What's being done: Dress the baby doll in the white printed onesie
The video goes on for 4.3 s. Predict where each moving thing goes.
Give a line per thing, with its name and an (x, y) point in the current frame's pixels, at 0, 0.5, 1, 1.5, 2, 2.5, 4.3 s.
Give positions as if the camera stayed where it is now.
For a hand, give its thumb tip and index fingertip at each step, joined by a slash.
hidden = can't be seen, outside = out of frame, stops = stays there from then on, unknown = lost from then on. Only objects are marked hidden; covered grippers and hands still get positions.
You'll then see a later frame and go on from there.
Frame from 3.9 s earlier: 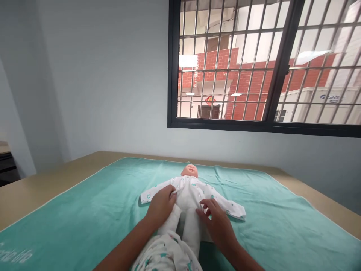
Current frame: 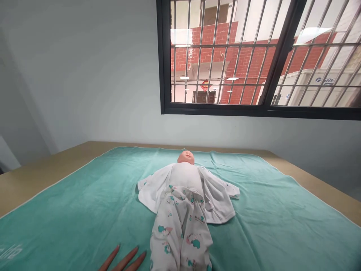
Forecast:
white printed baby pants: (180, 230) (181, 228) (183, 199) (181, 205) (180, 209) (180, 211) (184, 203)
baby doll: (185, 184) (185, 184) (185, 184) (185, 184) (185, 184) (185, 184) (187, 176)

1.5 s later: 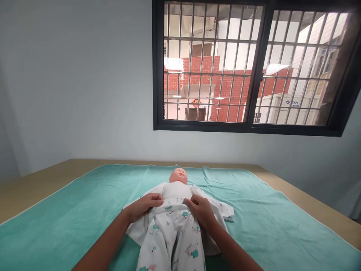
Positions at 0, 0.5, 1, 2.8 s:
white printed baby pants: (172, 233) (171, 239) (172, 241) (176, 230)
left hand: (164, 202)/(161, 206) (158, 216)/(160, 210) (159, 200)/(156, 201) (165, 208)/(165, 205)
right hand: (187, 200)/(194, 209) (193, 212)/(196, 215) (195, 202)/(197, 207) (194, 210)/(191, 209)

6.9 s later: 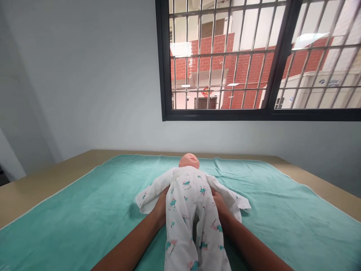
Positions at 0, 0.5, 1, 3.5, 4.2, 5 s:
white printed baby pants: (193, 215) (193, 211) (190, 216) (185, 255) (185, 259) (186, 265)
baby doll: (190, 185) (190, 185) (188, 189) (188, 193) stops
left hand: (177, 184)/(185, 185) (180, 185)/(189, 186) (174, 193)/(173, 197) (196, 199)/(197, 204) (195, 202)/(197, 205) (196, 205)/(197, 208)
right hand: (200, 193)/(198, 188) (204, 199)/(204, 201) (206, 192)/(207, 200) unknown

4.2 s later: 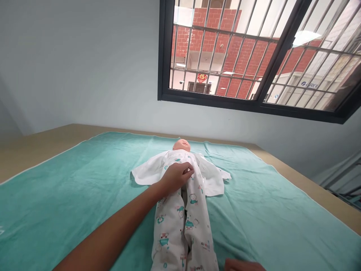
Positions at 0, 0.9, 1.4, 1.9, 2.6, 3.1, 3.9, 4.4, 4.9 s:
white printed baby pants: (183, 211) (183, 215) (185, 204) (187, 192) stops
left hand: (192, 171)/(193, 174) (193, 174)/(193, 177) (190, 167)/(193, 160) (161, 162)/(162, 157) (173, 153)/(175, 147) (172, 153)/(173, 152) (187, 151)/(187, 147) (183, 147)/(180, 151) (185, 145)/(184, 148)

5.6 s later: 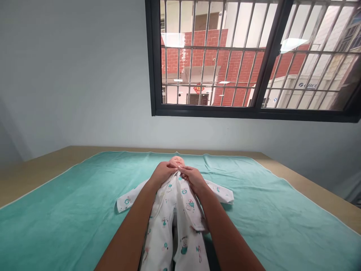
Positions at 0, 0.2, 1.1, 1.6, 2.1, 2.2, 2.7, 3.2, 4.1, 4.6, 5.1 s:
white printed baby shirt: (177, 193) (177, 194) (177, 195) (176, 196) (176, 196) (176, 196) (175, 195) (175, 196) (175, 196) (175, 199) (174, 201)
left hand: (180, 169)/(179, 170) (179, 169)/(179, 170) (179, 170)/(177, 169) (181, 170)/(177, 168) (179, 172)/(176, 167) (180, 171)/(177, 167) (175, 173)/(178, 170) (176, 172)/(176, 169) (170, 178)/(169, 181) (170, 183)/(169, 184) (175, 183)/(173, 185)
right hand: (180, 168)/(179, 169) (180, 169)/(179, 170) (180, 170)/(181, 172) (178, 173)/(179, 171) (178, 173)/(180, 172) (178, 172)/(180, 172) (177, 172)/(177, 173) (177, 173)/(177, 175) (176, 175)/(181, 180) (178, 184)/(183, 189) (177, 183)/(180, 192)

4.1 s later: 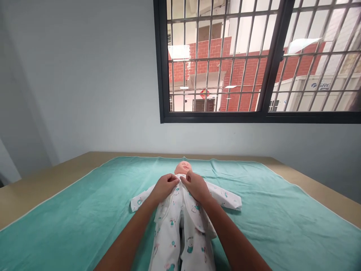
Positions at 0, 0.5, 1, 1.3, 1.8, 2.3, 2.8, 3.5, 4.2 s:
left hand: (178, 180)/(177, 184) (179, 185)/(177, 186) (183, 185)/(181, 187) (185, 184)/(182, 188) (183, 187)/(183, 184) (177, 188)/(176, 189) (175, 201)/(173, 202) (180, 203)/(177, 208) (183, 203)/(175, 211)
right hand: (184, 178)/(189, 183) (186, 186)/(190, 191) (184, 185)/(187, 194) (186, 188)/(186, 193) (184, 186)/(186, 192) (184, 185)/(188, 191) (187, 208)/(192, 209) (180, 201)/(184, 209) (182, 211)/(183, 211)

